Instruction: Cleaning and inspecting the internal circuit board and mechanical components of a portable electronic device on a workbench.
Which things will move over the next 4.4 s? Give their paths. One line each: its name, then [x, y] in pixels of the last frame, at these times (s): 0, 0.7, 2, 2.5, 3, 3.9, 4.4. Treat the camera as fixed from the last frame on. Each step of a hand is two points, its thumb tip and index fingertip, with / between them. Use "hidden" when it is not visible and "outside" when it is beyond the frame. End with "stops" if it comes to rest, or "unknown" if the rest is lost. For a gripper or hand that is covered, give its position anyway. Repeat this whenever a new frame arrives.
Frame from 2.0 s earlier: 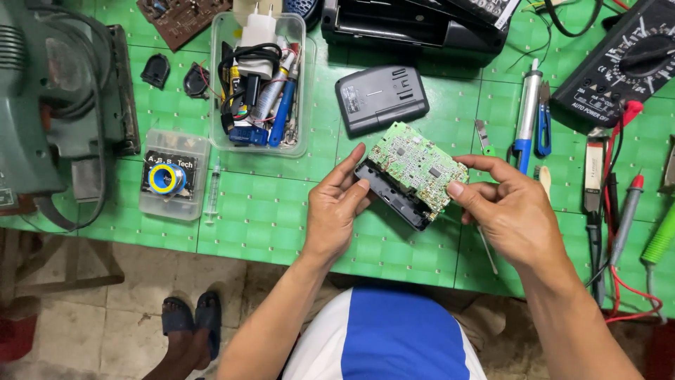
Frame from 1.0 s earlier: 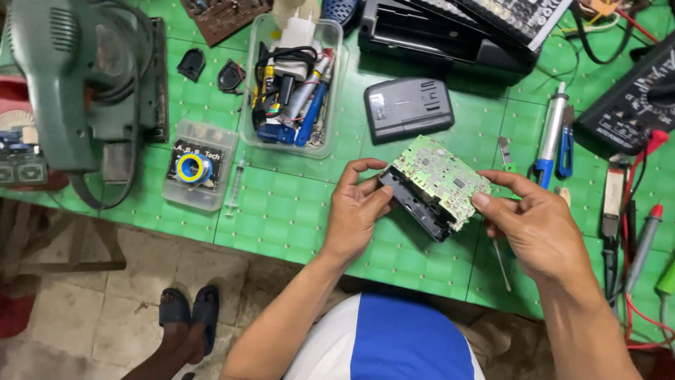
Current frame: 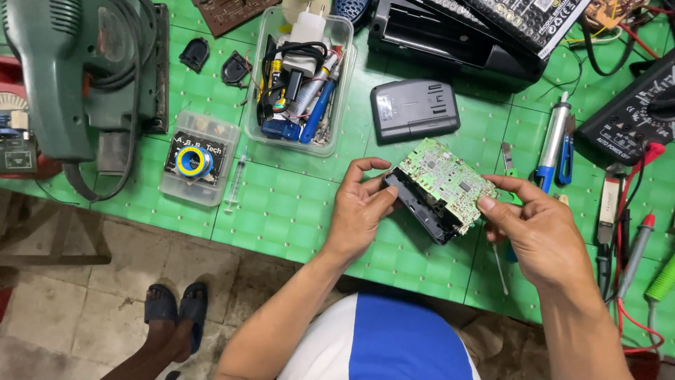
black portable device with exposed green circuit board: [439, 190] [439, 190] [440, 191] [441, 192] [442, 195] [425, 212] [419, 222]
left hand: [397, 189]/[387, 170] [396, 189]/[387, 170] [398, 191]/[387, 167] [398, 189]/[389, 169] [398, 190]/[398, 161] [382, 213]/[380, 182] [377, 221]/[370, 193]
right hand: [481, 201]/[483, 179] [481, 202]/[485, 180] [484, 209]/[489, 183] [482, 205]/[489, 184] [483, 207]/[488, 187] [464, 226]/[467, 203] [458, 229]/[458, 210]

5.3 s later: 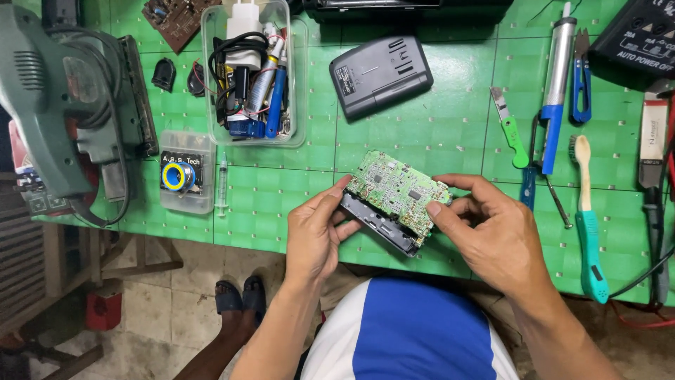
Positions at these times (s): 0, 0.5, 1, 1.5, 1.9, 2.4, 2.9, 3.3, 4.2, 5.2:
left hand: [339, 192]/[350, 188] [340, 199]/[345, 183] [339, 198]/[346, 181] [339, 198]/[346, 180] [339, 204]/[345, 184] [338, 204]/[346, 183] [337, 203]/[346, 183] [338, 201]/[339, 180] [333, 208]/[335, 185] [340, 222]/[335, 191]
right hand: [433, 205]/[435, 184] [437, 211]/[442, 183] [434, 212]/[439, 184] [433, 216]/[439, 186] [440, 222]/[453, 198] [451, 209]/[454, 206] [444, 213]/[446, 204] [446, 207]/[446, 206] [445, 207]/[447, 196] [440, 212]/[444, 201]

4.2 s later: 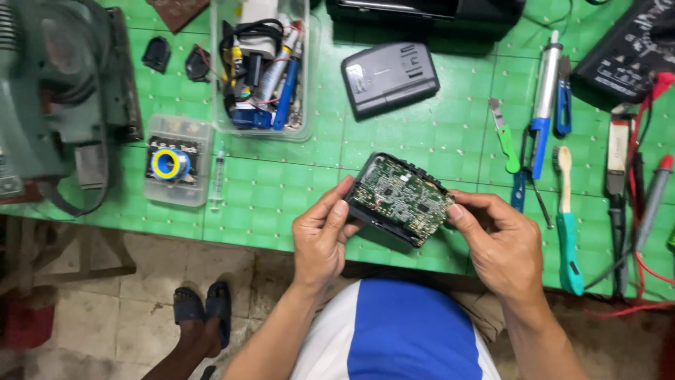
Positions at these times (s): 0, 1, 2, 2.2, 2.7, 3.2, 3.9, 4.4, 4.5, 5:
left hand: [340, 205]/[341, 183] [356, 217]/[350, 187] [349, 215]/[347, 183] [348, 215]/[345, 182] [343, 209]/[343, 180] [341, 207]/[343, 179] [343, 204]/[344, 178] stops
right hand: [455, 206]/[456, 196] [449, 211]/[451, 201] [448, 219]/[454, 204] [450, 217]/[457, 204] [450, 213]/[460, 201] [437, 214]/[441, 184] [439, 211]/[443, 186] [447, 200]/[448, 179] [444, 200]/[446, 179] [433, 227]/[444, 173]

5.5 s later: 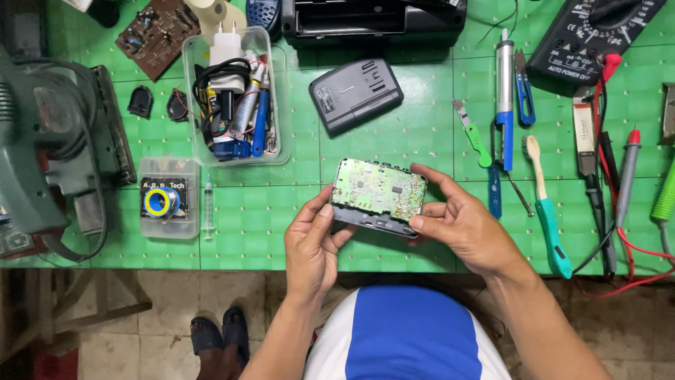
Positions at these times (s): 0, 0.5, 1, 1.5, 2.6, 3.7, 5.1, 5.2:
black portable device with exposed green circuit board: [378, 197] [389, 210] [395, 216] [395, 215] [402, 231] [397, 229] [389, 215] [387, 215]
left hand: [327, 208]/[329, 188] [346, 237]/[339, 208] [361, 250]/[348, 216] [361, 251]/[351, 215] [421, 272]/[374, 232] [396, 269]/[374, 230] [358, 219]/[368, 195] [357, 216]/[368, 192]
right hand: [408, 226]/[413, 166] [429, 212]/[408, 164] [429, 211]/[405, 167] [429, 216]/[406, 166] [413, 222]/[398, 168] [410, 233]/[414, 154] [373, 232]/[394, 196] [376, 233]/[384, 204]

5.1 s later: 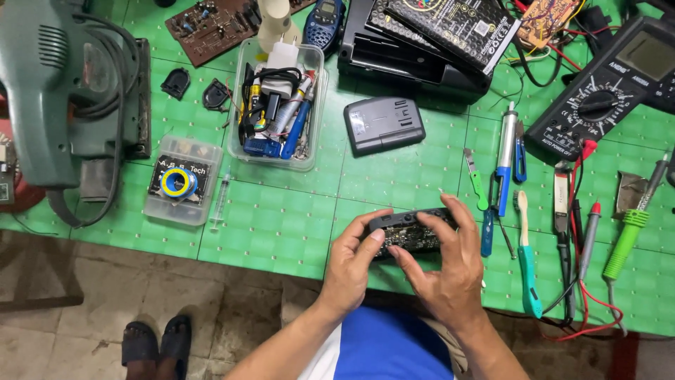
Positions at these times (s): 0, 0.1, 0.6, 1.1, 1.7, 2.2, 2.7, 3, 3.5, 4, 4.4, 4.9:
black portable device with exposed green circuit board: [411, 232] [409, 232] [407, 228] [406, 227] [414, 232] [416, 232] [414, 230] [413, 231] [415, 237] [413, 239] [418, 244] [413, 246]
left hand: [381, 232]/[390, 212] [381, 229]/[390, 210] [385, 220]/[394, 203] [382, 215]/[391, 195] [390, 220]/[396, 194] [394, 222]/[399, 195] [399, 226]/[396, 199] [394, 220]/[393, 203] [393, 222]/[393, 207] [390, 224]/[391, 208] [392, 230]/[399, 208] [392, 235]/[397, 212]
right hand: [395, 246]/[423, 215] [398, 247]/[413, 221] [401, 236]/[411, 215] [398, 234]/[408, 210] [420, 223]/[404, 209] [421, 220]/[402, 206] [420, 226]/[414, 188] [419, 223]/[416, 185] [417, 217]/[399, 195] [411, 221]/[400, 205] [417, 239]/[411, 214] [415, 241]/[401, 215]

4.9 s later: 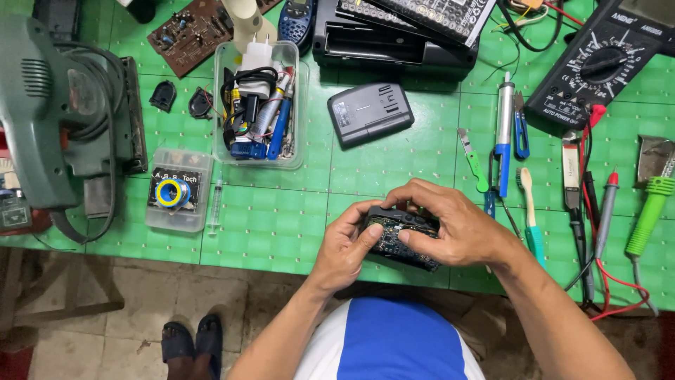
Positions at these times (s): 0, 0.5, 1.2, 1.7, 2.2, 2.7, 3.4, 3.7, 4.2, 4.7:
black portable device with exposed green circuit board: [402, 237] [405, 242] [414, 244] [414, 248] [413, 249] [399, 230] [410, 229] stops
left hand: [381, 227]/[386, 203] [384, 229]/[389, 205] [385, 234]/[390, 210] [382, 231]/[389, 211] [383, 232]/[391, 212] [365, 217]/[372, 196] [373, 213]/[378, 196] [379, 209]/[383, 193] [377, 211]/[380, 196] [393, 220]/[385, 197]
right hand: [400, 233]/[386, 207] [398, 232]/[390, 210] [406, 213]/[399, 215] [395, 216]/[404, 218] [391, 216]/[403, 221] [431, 227]/[423, 190] [428, 230]/[432, 210] [433, 225]/[432, 206] [446, 216]/[438, 207] [444, 228]/[439, 207]

